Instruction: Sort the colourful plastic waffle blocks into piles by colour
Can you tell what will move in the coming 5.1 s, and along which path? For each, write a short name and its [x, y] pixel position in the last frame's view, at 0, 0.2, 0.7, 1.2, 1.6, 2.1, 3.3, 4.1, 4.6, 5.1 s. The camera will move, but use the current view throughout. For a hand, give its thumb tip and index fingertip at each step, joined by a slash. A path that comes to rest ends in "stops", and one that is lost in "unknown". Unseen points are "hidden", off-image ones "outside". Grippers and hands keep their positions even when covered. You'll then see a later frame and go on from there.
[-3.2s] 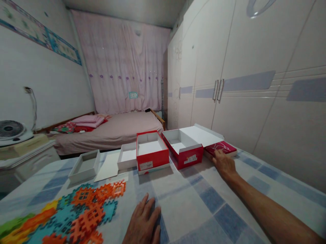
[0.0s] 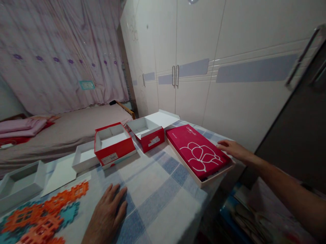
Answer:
magenta box lid with flower pattern: [196, 149] [195, 149] [192, 153] [190, 155] [189, 164] [190, 165] [209, 133] [181, 136] stops
shallow beige box base: [199, 166] [197, 167] [195, 176] [194, 179] [194, 193] [195, 202] [188, 177] [188, 177] [182, 196] [89, 206]
bunch of purple waffle blocks: hidden hidden hidden hidden hidden hidden [181, 182] [183, 182] [175, 204] [86, 232]
left hand: [124, 202]/[125, 190] [124, 202]/[125, 190] [131, 204]/[133, 192] [169, 186]/[169, 174] [173, 183]/[169, 172] [174, 183]/[168, 167] [162, 189]/[168, 186] [167, 196]/[165, 173] [150, 235]/[152, 198] outside
right hand: [217, 146]/[216, 147] [216, 150]/[216, 149] [205, 147]/[201, 149] [199, 151]/[197, 145] [201, 158]/[198, 150] [206, 160]/[203, 147] [201, 140]/[196, 137] unknown

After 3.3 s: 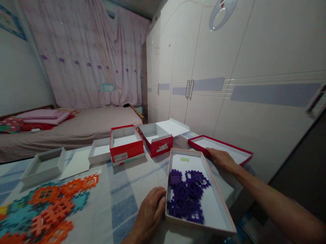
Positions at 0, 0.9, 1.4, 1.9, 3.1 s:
magenta box lid with flower pattern: [220, 148] [191, 149] stops
shallow beige box base: [195, 190] [194, 190] [187, 210] [104, 197] outside
bunch of purple waffle blocks: [187, 194] [189, 192] [181, 209] [109, 210] [22, 241]
left hand: [167, 196]/[173, 194] [170, 204]/[171, 181] [152, 240]/[157, 203] outside/[73, 232] outside/[22, 221]

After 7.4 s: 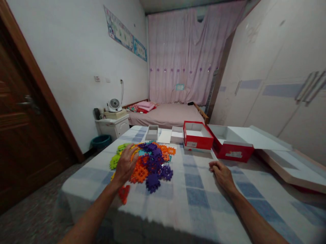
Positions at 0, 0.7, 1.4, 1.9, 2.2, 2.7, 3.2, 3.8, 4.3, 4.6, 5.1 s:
bunch of purple waffle blocks: [155, 165] [155, 165] [160, 176] [159, 170] [163, 169] [183, 171] [182, 177] [185, 181] stops
pile of mixed-colour waffle blocks: [138, 163] [137, 164] [141, 160] [141, 161] [144, 159] [156, 157] [156, 163] [159, 163] [160, 165] stops
left hand: [137, 154]/[138, 148] [130, 151]/[127, 150] [169, 157]/[167, 150] [140, 191]/[132, 169] [160, 190]/[152, 166] [190, 191]/[183, 166] [155, 141]/[152, 141] [173, 156]/[171, 151] unknown

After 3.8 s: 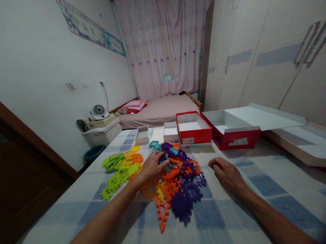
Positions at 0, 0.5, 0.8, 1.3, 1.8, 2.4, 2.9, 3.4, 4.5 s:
bunch of purple waffle blocks: [187, 188] [189, 191] [189, 191] [189, 191] [190, 197] [193, 170] [202, 190] [199, 207] [199, 207]
pile of mixed-colour waffle blocks: [153, 173] [156, 173] [158, 173] [158, 174] [161, 177] [168, 165] [169, 179] [165, 178] [163, 176]

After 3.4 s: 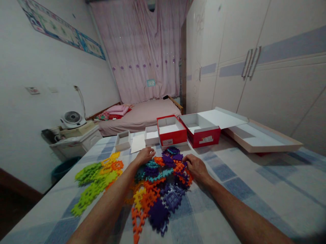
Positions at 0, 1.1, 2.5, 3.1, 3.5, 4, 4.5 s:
left hand: [154, 152]/[154, 156] [126, 161]/[124, 160] [145, 157]/[146, 157] [145, 161]/[148, 154] [94, 166]/[90, 164] [128, 166]/[127, 158] [151, 163]/[152, 157]

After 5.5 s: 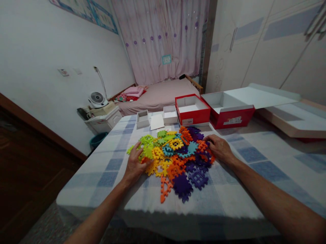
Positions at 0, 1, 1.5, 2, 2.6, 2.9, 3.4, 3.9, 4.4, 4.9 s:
bunch of purple waffle blocks: [194, 173] [194, 174] [201, 164] [200, 165] [200, 165] [200, 165] [202, 166] [200, 166] [201, 166] [203, 167]
pile of mixed-colour waffle blocks: [171, 155] [172, 152] [171, 151] [169, 152] [174, 153] [173, 153] [175, 155] [175, 155] [176, 152] [175, 148]
orange triangular waffle block: [165, 187] [165, 187] [165, 187] [165, 187] [165, 187] [165, 187] [165, 187] [165, 187] [175, 191] hidden
left hand: [151, 159]/[147, 150] [180, 211]/[188, 169] [199, 173]/[196, 152] [143, 136]/[144, 137] [174, 138]/[174, 135] [160, 130]/[160, 128] [149, 148]/[145, 143] [157, 148]/[152, 137] [171, 195]/[169, 159] [188, 160]/[186, 145]
right hand: [209, 142]/[203, 142] [209, 142]/[203, 142] [209, 143]/[203, 142] [209, 143]/[203, 143] [209, 143]/[204, 143] [209, 143]/[204, 143] [202, 139]/[200, 130] [198, 145]/[196, 135] [197, 146]/[196, 137] [199, 144]/[195, 137]

